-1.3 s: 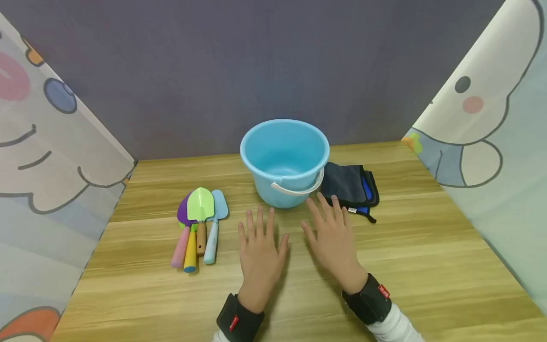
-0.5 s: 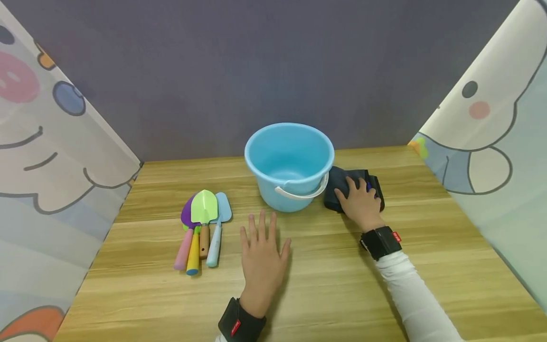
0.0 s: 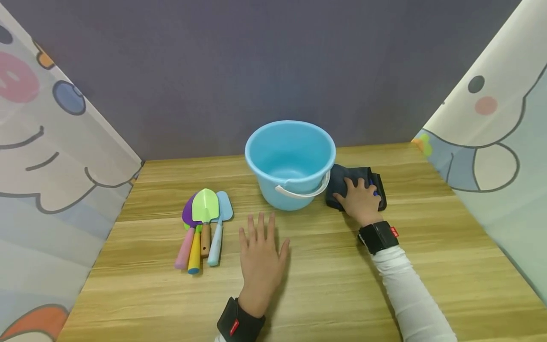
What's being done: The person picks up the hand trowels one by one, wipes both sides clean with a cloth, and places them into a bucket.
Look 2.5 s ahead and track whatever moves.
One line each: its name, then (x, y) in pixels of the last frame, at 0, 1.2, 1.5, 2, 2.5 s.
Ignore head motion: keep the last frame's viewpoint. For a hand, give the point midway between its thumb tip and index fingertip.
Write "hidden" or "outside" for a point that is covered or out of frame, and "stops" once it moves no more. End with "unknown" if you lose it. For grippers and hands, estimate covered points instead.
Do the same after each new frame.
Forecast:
light green trowel with wooden handle: (206, 219) (207, 216) (207, 219) (204, 215) (200, 197)
left hand: (279, 231) (198, 237) (203, 240) (201, 234) (197, 220)

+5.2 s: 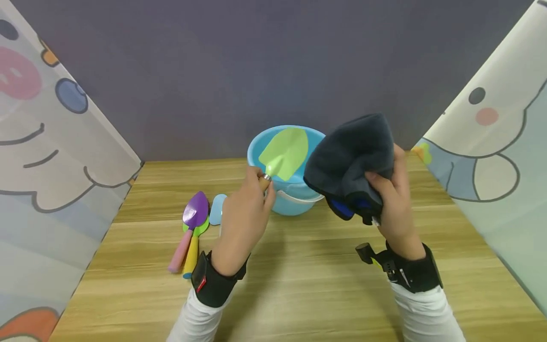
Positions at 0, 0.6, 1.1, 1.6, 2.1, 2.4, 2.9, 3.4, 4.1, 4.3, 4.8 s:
dark gray cloth: (352, 165) (312, 157) (299, 159) (302, 160) (314, 156) (322, 155) (341, 149) (354, 145) (353, 150) (347, 155) (303, 169)
light green trowel with wooden handle: (274, 168) (284, 175) (283, 179) (289, 181) (293, 180) (297, 180) (301, 181) (289, 171) (283, 164) (284, 165) (286, 175)
left hand: (266, 180) (277, 185) (279, 187) (284, 191) (286, 193) (289, 195) (289, 195) (276, 184) (270, 177) (272, 176) (276, 183)
right hand: (376, 154) (332, 151) (293, 172) (299, 170) (310, 161) (319, 156) (343, 147) (355, 140) (363, 144) (358, 153) (307, 172)

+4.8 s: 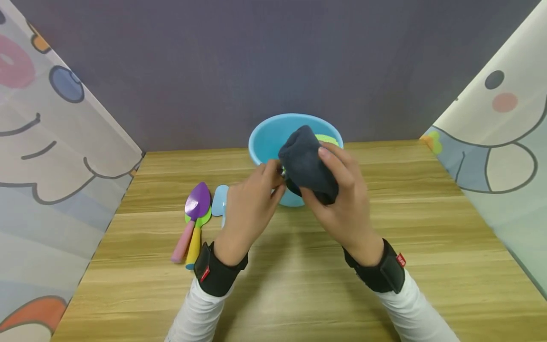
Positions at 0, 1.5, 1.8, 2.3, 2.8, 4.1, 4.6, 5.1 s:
dark gray cloth: (308, 164) (313, 154) (318, 153) (333, 144) (345, 139) (300, 159) (300, 161) (307, 162)
light green trowel with wooden handle: (289, 169) (291, 169) (294, 169) (297, 169) (297, 167) (293, 154) (295, 158) (293, 163)
left hand: (279, 177) (275, 173) (276, 172) (278, 173) (277, 173) (270, 169) (275, 178) (278, 174)
right hand: (312, 168) (309, 163) (316, 159) (335, 146) (353, 137) (308, 166) (301, 172) (306, 173)

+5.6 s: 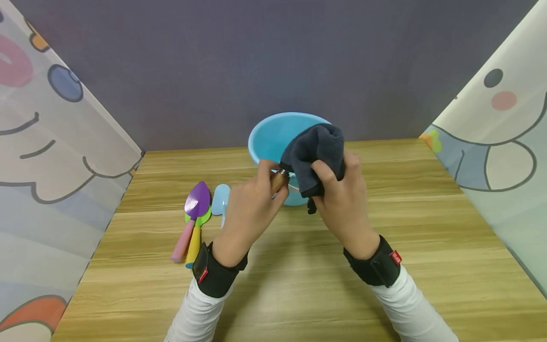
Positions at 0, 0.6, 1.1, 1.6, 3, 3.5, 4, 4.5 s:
dark gray cloth: (315, 158) (332, 150) (346, 142) (359, 137) (358, 139) (355, 140) (342, 144) (328, 147)
light green trowel with wooden handle: (286, 171) (295, 166) (295, 166) (287, 158) hidden (291, 173) stops
left hand: (277, 175) (280, 177) (275, 178) (268, 171) (283, 163) (286, 161) (282, 150) (227, 200)
right hand: (313, 168) (330, 159) (347, 150) (360, 142) (357, 145) (356, 147) (343, 150) (329, 156)

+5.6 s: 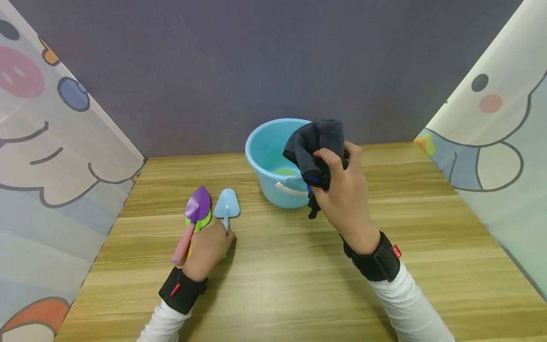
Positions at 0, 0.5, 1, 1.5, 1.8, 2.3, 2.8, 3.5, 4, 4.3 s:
light blue trowel: (227, 219) (223, 203) (220, 177) (250, 159) (273, 151) (293, 155) (294, 164) (288, 171) stops
left hand: (219, 237) (217, 224) (214, 198) (242, 184) (263, 180) (279, 182) (281, 188) (276, 189) stops

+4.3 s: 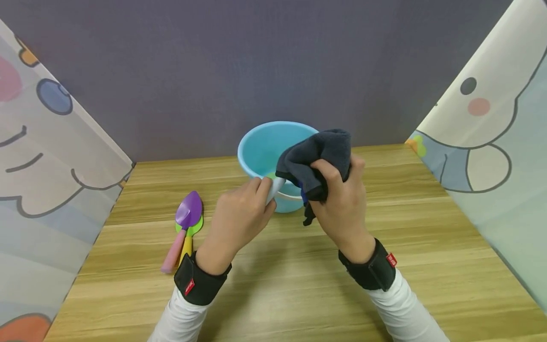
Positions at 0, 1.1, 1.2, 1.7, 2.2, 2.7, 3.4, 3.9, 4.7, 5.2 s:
dark gray cloth: (315, 162) (336, 154) (337, 153) (348, 147) (355, 144) (355, 145) (345, 151) (306, 179) (288, 185) (293, 185)
light blue trowel: (281, 180) (286, 173) (285, 172) (283, 171) (282, 170) (274, 161) (257, 156) (266, 161) (289, 157) (294, 158)
left hand: (266, 196) (259, 197) (258, 195) (258, 189) (259, 188) (257, 181) (249, 175) (262, 178) (271, 191) (269, 197)
right hand: (314, 168) (333, 156) (333, 155) (345, 147) (351, 144) (350, 145) (339, 156) (304, 190) (286, 194) (290, 195)

